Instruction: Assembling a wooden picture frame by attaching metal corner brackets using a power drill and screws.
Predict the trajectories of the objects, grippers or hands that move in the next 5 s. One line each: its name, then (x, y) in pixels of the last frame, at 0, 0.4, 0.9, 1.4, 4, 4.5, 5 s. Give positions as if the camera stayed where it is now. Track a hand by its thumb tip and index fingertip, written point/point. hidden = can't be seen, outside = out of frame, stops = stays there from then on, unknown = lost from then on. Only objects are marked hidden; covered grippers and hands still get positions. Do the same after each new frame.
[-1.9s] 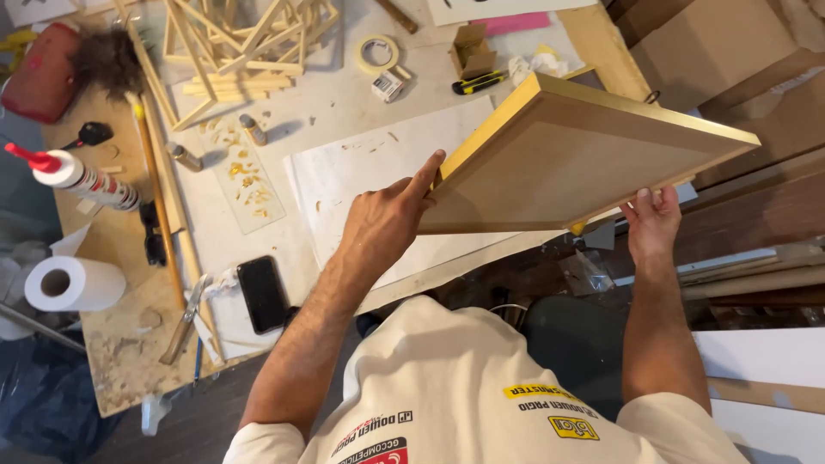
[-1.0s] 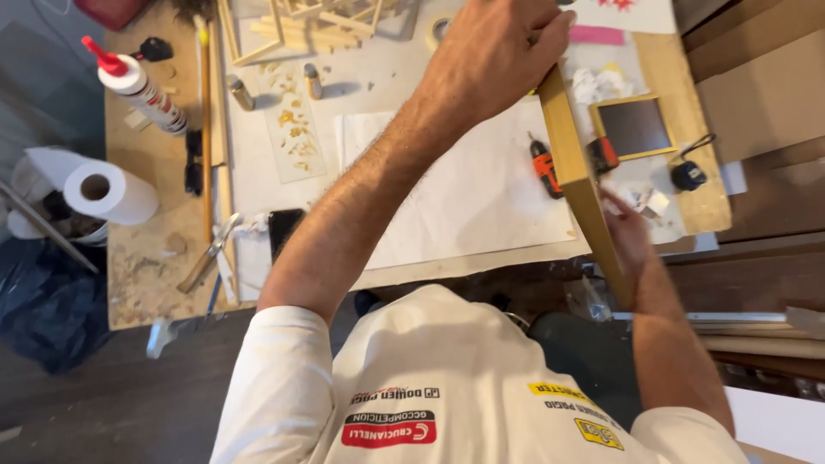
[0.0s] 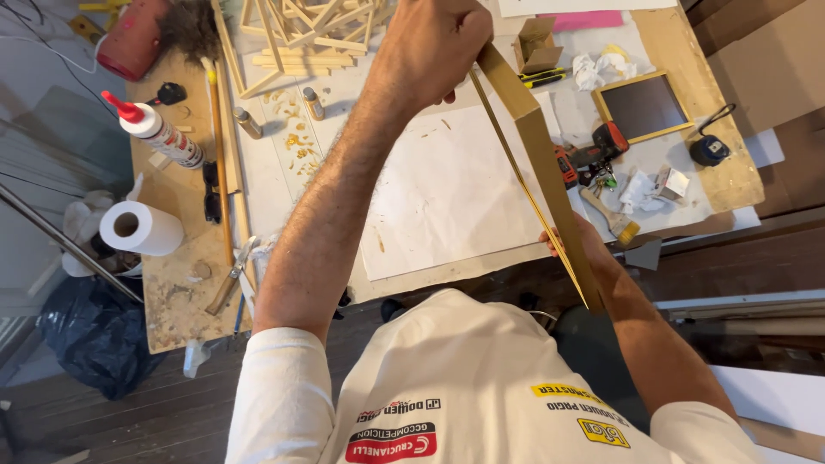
large gold wooden picture frame: (535, 174) (541, 161) (468, 154) (510, 162) (484, 153) (485, 166) (480, 134)
left hand: (463, 32)/(450, 59) (409, 70)/(420, 38) (359, 149)/(361, 128) (398, 163)/(404, 152) (345, 153)/(340, 154) (362, 182)/(360, 171) (350, 181)/(349, 171)
right hand: (552, 231)/(549, 218) (618, 198)/(604, 205) (662, 190)/(672, 170) (656, 205)/(679, 177) unknown

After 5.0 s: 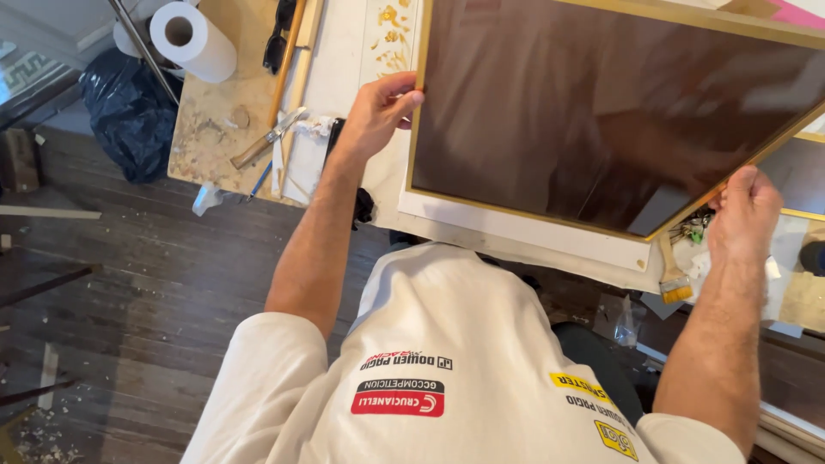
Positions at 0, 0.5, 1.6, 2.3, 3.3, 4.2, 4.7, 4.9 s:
large gold wooden picture frame: (593, 110) (555, 155) (530, 173) (533, 173) (561, 192) (517, 163) (519, 158) (535, 166)
orange and black power drill: (685, 190) (685, 190) (685, 190) (685, 190) (685, 190) (732, 176) (713, 180) (713, 180)
small white paper scrap: hidden hidden hidden hidden (497, 134) (411, 144) (405, 147) (413, 156)
left hand: (422, 94)/(427, 80) (404, 115)/(415, 101) (403, 166)/(405, 144) (408, 167)/(409, 145) (518, 133)/(494, 137) (415, 156)/(418, 134) (414, 157)/(409, 134) (422, 160)/(417, 139)
right hand: (748, 162)/(732, 194) (724, 188)/(708, 178) (627, 188)/(619, 167) (631, 187)/(635, 169) (630, 200)/(629, 193) (669, 178)/(709, 148) (639, 200)/(650, 187) (647, 204)/(657, 193)

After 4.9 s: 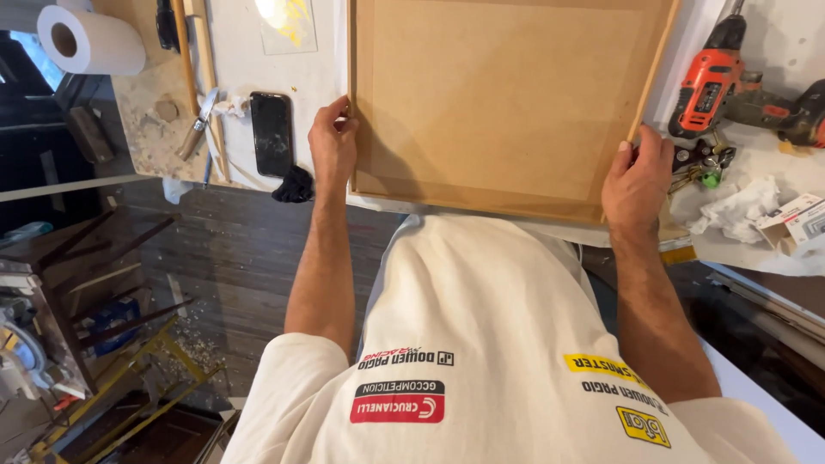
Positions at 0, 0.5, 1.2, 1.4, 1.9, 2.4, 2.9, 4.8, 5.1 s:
large gold wooden picture frame: (503, 97) (503, 107) (498, 113) (489, 107) (473, 103) (475, 99) (487, 90) stops
small white cardboard box: (797, 224) (797, 224) (797, 224) (797, 224) (797, 224) (797, 224) (782, 214) hidden outside
small white paper scrap: (342, 119) (335, 114) (341, 164) (340, 166) (334, 171) (333, 176) (333, 178) (372, 225) hidden
left hand: (352, 121)/(343, 97) (332, 122)/(331, 107) (331, 178)/(343, 145) (345, 187)/(345, 146) (344, 185)/(342, 148) (344, 186)/(341, 150) (340, 188)/(338, 153) (363, 247)/(364, 242) (347, 238)/(346, 237)
right hand: (627, 144)/(641, 128) (626, 142)/(639, 125) (611, 183)/(623, 162) (610, 182)/(622, 160) (606, 177)/(621, 158) (633, 189)/(646, 180) (761, 227)/(801, 197) unknown

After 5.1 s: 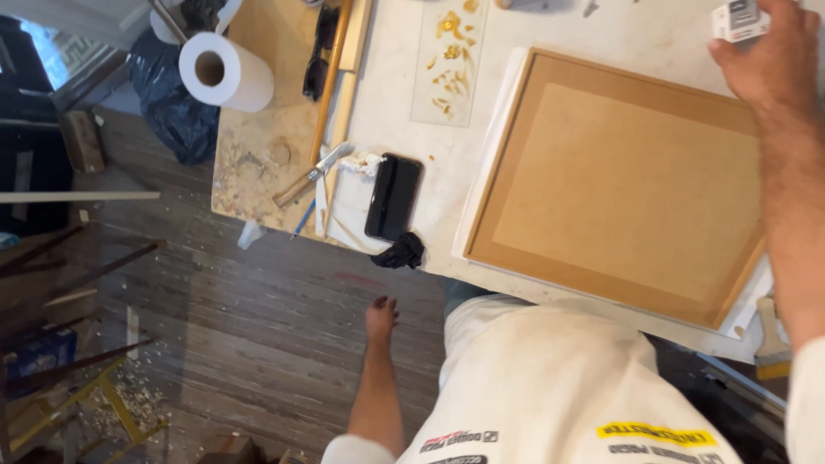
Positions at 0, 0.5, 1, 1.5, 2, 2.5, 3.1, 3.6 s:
small white cardboard box: (740, 21) (702, 85) (604, 220) (605, 229) (588, 240) (593, 233) (578, 216) (535, 197)
bunch of metal corner brackets: hidden hidden hidden hidden hidden (618, 236) (672, 223) (660, 200)
left hand: (394, 299)/(388, 296) (474, 320)/(460, 329) (549, 202)/(566, 186) (563, 216)/(578, 196) (582, 231)/(585, 208) (562, 216)/(575, 202) (544, 201)/(557, 189) (498, 188)/(510, 173)
right hand: (715, 44)/(759, 5) (676, 107)/(728, 54) (617, 260)/(628, 237) (623, 241)/(638, 226) (580, 237)/(584, 227) (625, 234)/(625, 220) (680, 226)/(676, 209) (721, 205)/(705, 188)

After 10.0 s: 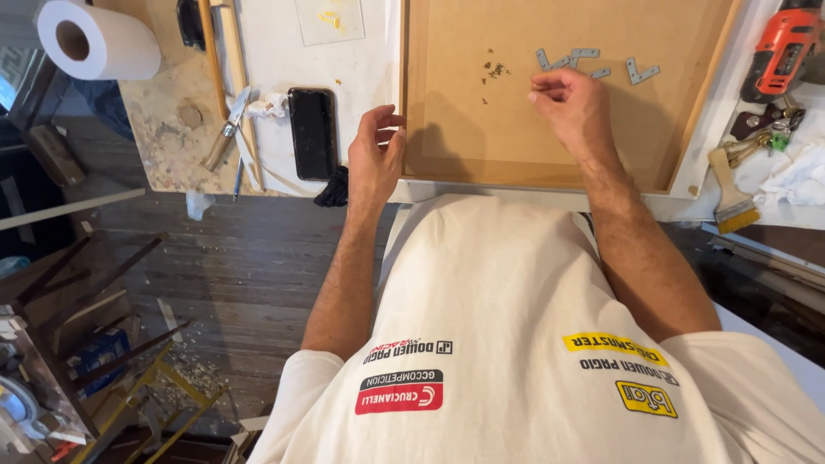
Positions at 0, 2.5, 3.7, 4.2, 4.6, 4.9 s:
bunch of small screws: (494, 72) (494, 72) (494, 72) (494, 72) (494, 72) (500, 54)
left hand: (396, 132)/(394, 111) (409, 176)/(404, 163) (483, 89)/(487, 69) (494, 81)/(498, 73) (448, 96)/(451, 87) (435, 106)/(438, 99)
right hand: (529, 97)/(532, 82) (572, 28)/(576, 18) (546, 115)/(543, 110) (534, 106)/(533, 93) (519, 71)/(518, 70) (497, 93)/(503, 71)

